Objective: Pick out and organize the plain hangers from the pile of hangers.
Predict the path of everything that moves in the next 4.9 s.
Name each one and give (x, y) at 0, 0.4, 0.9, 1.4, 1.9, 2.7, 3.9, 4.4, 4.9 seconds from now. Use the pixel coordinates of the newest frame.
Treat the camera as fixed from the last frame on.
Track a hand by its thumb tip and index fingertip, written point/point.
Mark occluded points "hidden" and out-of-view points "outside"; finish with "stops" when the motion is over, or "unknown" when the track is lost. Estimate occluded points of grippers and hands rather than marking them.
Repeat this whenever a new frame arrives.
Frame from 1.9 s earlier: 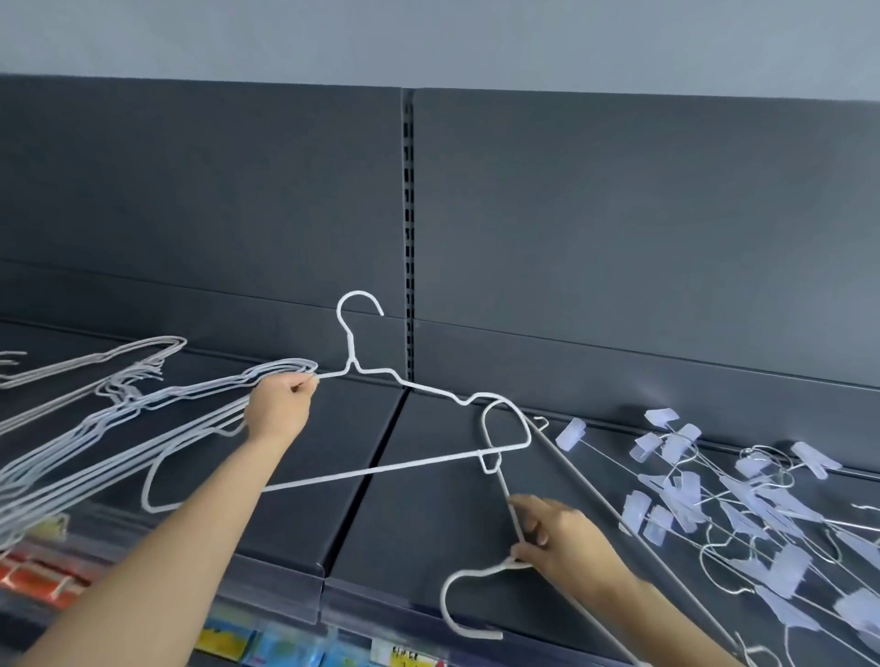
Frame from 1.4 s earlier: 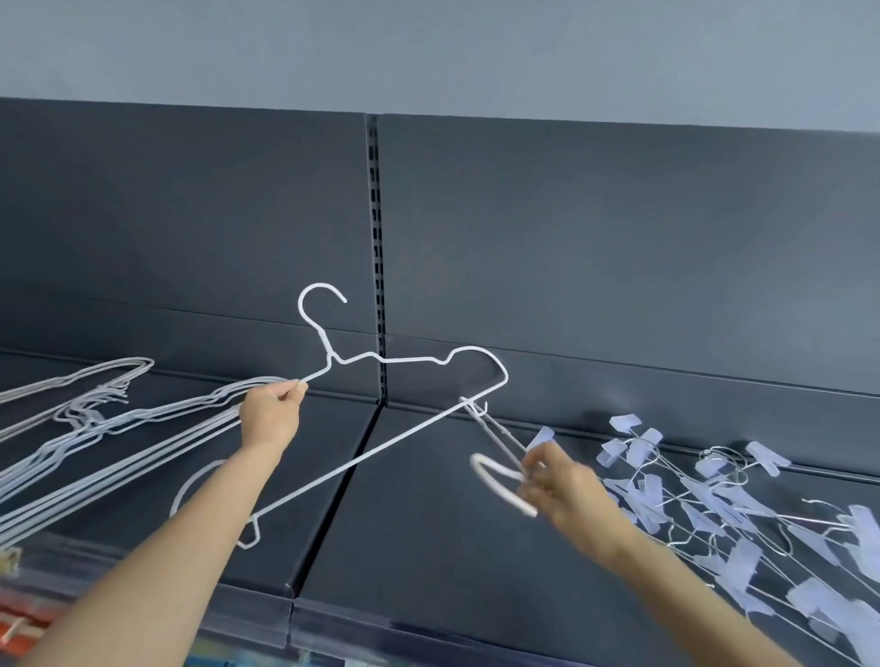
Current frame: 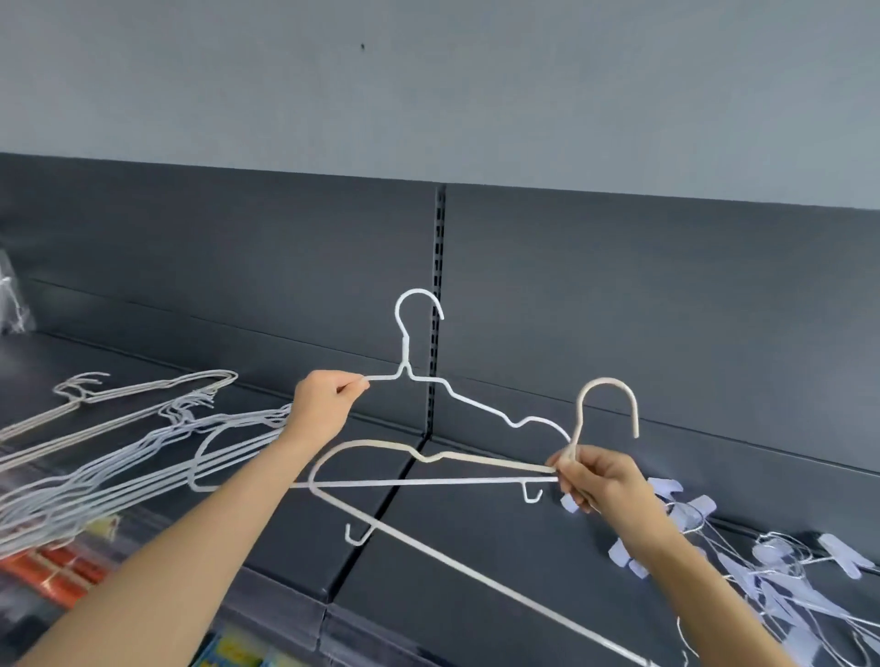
white plain hanger: (392, 426) (364, 413) (482, 485) (489, 482) (473, 476) (450, 479) (414, 466) (392, 440) (251, 427)
beige plain hanger: (529, 516) (487, 483) (491, 502) (506, 499) (494, 493) (467, 499) (433, 476) (397, 447) (244, 426)
wire hanger with translucent clips: hidden hidden hidden (683, 621) (700, 629) (699, 624) (713, 634) (677, 625) hidden
left hand: (364, 380)/(368, 386) (327, 382)/(333, 382) (452, 445)/(457, 452) (462, 444)/(463, 448) (451, 446)/(461, 443) (425, 448)/(436, 446) (388, 437)/(394, 440) (350, 406)/(351, 413) (188, 390)/(179, 390)
right hand: (559, 458)/(548, 475) (503, 430)/(489, 435) (510, 436)/(510, 452) (726, 599)/(733, 617) (726, 645)/(711, 643) (680, 623)/(672, 620) (695, 621)/(688, 630) (475, 440)/(487, 415) (320, 410)/(318, 421)

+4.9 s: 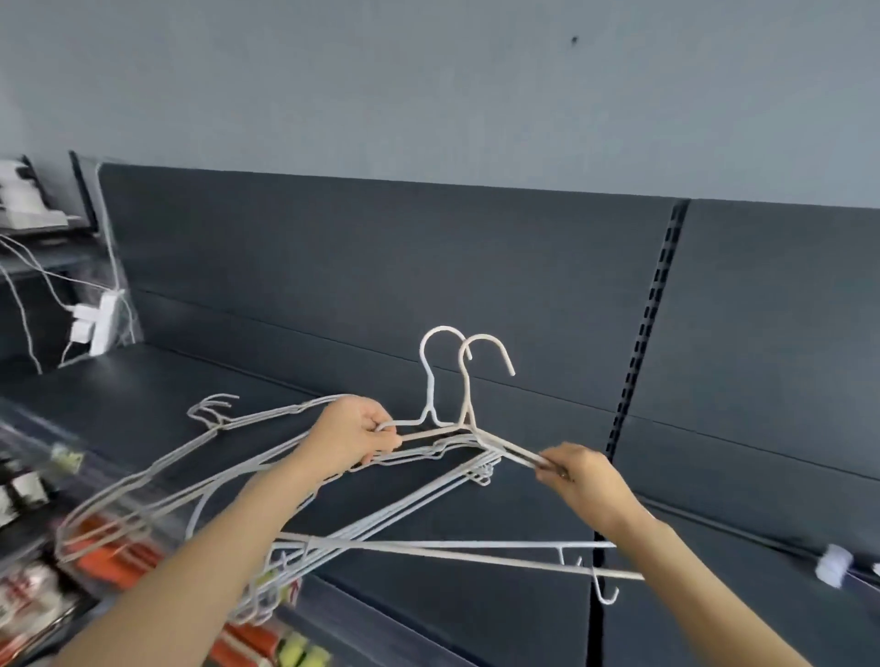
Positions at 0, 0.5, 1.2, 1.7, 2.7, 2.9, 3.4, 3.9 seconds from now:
white plain hanger: (426, 474) (368, 479) (337, 493) (337, 495) (343, 496) (343, 496) (343, 496) hidden
beige plain hanger: (461, 488) (393, 471) (369, 468) (403, 415) (213, 414) (213, 437) hidden hidden
left hand: (394, 443)/(390, 444) (302, 474)/(299, 459) (255, 498)/(266, 500) (247, 460)/(253, 488) (162, 470)/(132, 460) (174, 487)/(145, 465) (140, 439)/(143, 440) (174, 456)/(166, 454)
right hand: (536, 468)/(543, 484) (461, 437)/(473, 449) (413, 420)/(411, 425) (444, 374)/(443, 375) (330, 398)/(332, 391) (319, 405)/(316, 406) (286, 411)/(288, 402) (239, 412)/(248, 407)

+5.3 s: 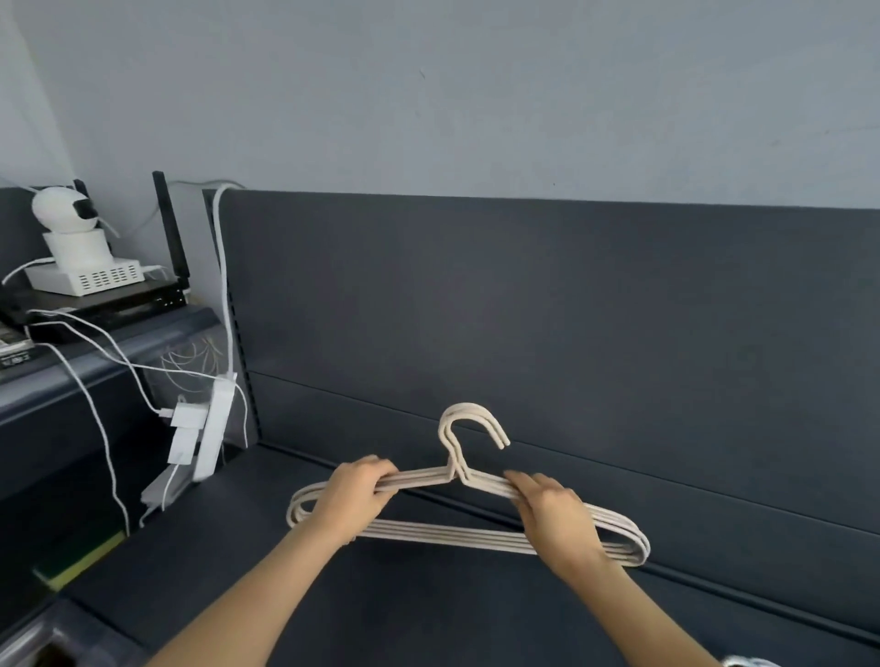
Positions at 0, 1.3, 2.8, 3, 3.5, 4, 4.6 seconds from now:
bunch of beige plain hangers: (461, 502) (375, 446) (340, 438) stops
bunch of white plain hangers: (749, 662) (749, 662) (749, 662) (749, 662) hidden hidden outside
left hand: (396, 482)/(401, 476) (317, 419)/(325, 406) (461, 525)/(468, 519) (568, 591)/(572, 583) outside outside outside
right hand: (518, 488)/(505, 463) (407, 431)/(410, 413) (572, 573)/(595, 538) outside/(750, 634) outside outside outside

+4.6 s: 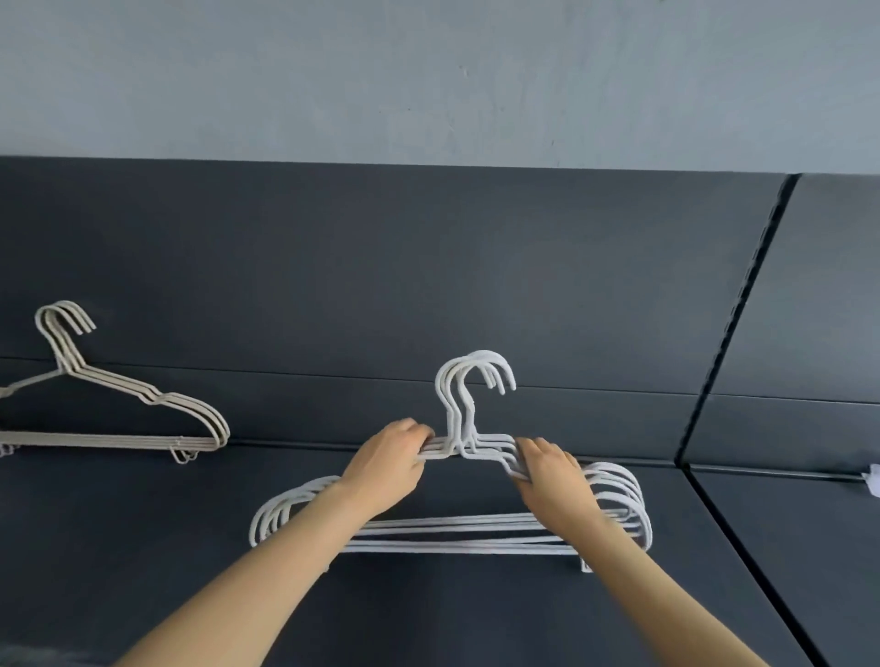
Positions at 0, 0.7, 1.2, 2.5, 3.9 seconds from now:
left hand: (427, 447)/(436, 429) (431, 470)/(421, 430) (422, 463)/(419, 435) (423, 479)/(397, 421) (421, 470)/(398, 421)
right hand: (514, 468)/(516, 451) (498, 469)/(518, 428) (499, 465)/(507, 447) (506, 487)/(508, 465) (468, 482)/(495, 435)

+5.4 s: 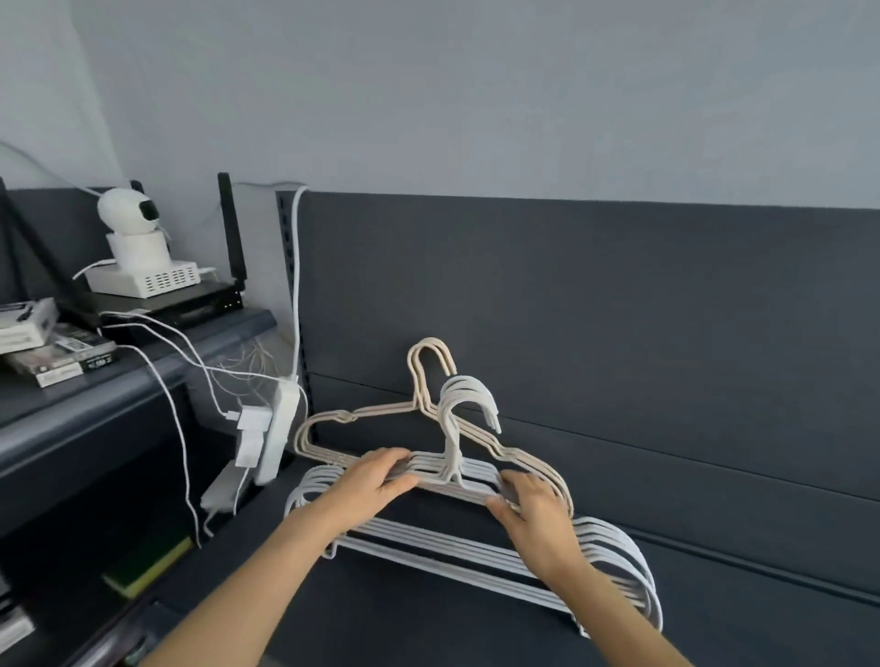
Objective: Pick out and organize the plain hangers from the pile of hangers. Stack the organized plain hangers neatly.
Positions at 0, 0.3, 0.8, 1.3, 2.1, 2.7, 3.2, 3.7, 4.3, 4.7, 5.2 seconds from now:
bunch of white plain hangers: (454, 518) (412, 468) (405, 463) (397, 467) (538, 558) hidden hidden hidden hidden hidden hidden
left hand: (417, 473)/(413, 446) (385, 439)/(384, 419) (388, 430)/(383, 410) (390, 455)/(381, 420) outside outside outside outside unknown
right hand: (487, 492)/(494, 467) (443, 452)/(455, 435) (441, 449)/(457, 426) (461, 474)/(488, 447) outside unknown

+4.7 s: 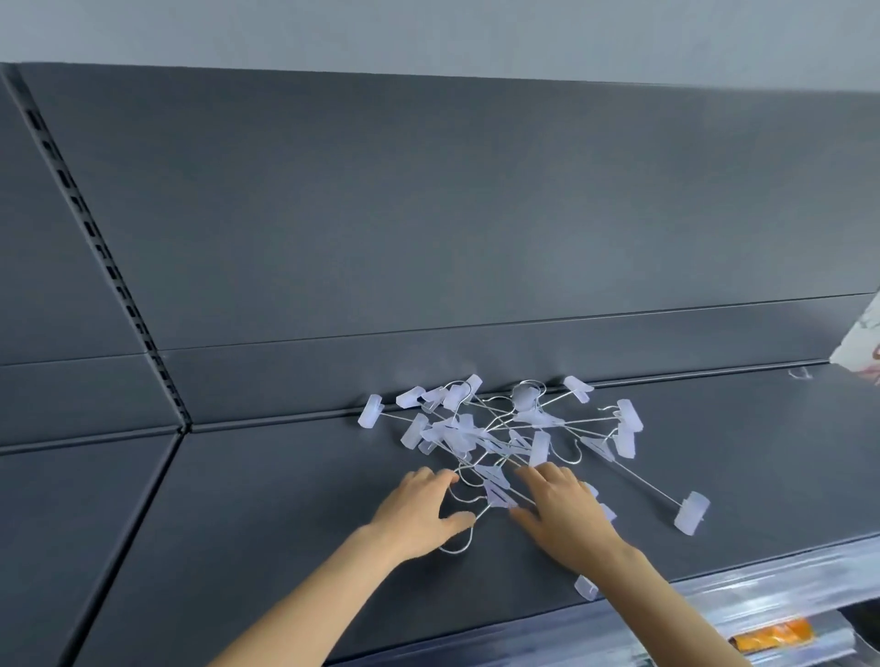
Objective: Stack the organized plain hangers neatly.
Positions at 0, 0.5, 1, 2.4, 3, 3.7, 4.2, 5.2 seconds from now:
wire hanger with translucent clips: (454, 433) (454, 433) (397, 409) (290, 465) (287, 469) (255, 479) (287, 479) (222, 461)
wire hanger with translucent clips: hidden hidden hidden (541, 422) (477, 409) (327, 498) (347, 496) (291, 475)
wire hanger with translucent clips: hidden hidden hidden hidden hidden (504, 450) (542, 468) (479, 396)
wire hanger with translucent clips: (500, 498) (446, 506) (529, 503) stops
left hand: (474, 513)/(457, 475) (411, 532)/(416, 496) (385, 424)/(387, 401) (317, 467)/(319, 471) (319, 446)/(319, 436) (313, 484)/(307, 459) (347, 498)/(315, 493) (292, 484)/(238, 488)
right hand: (508, 497)/(513, 461) (505, 477)/(508, 495) (495, 487)/(490, 470) (518, 450)/(522, 457) (488, 412)/(498, 433) (394, 492)/(384, 507) (536, 491)/(542, 500) (465, 401)/(473, 412)

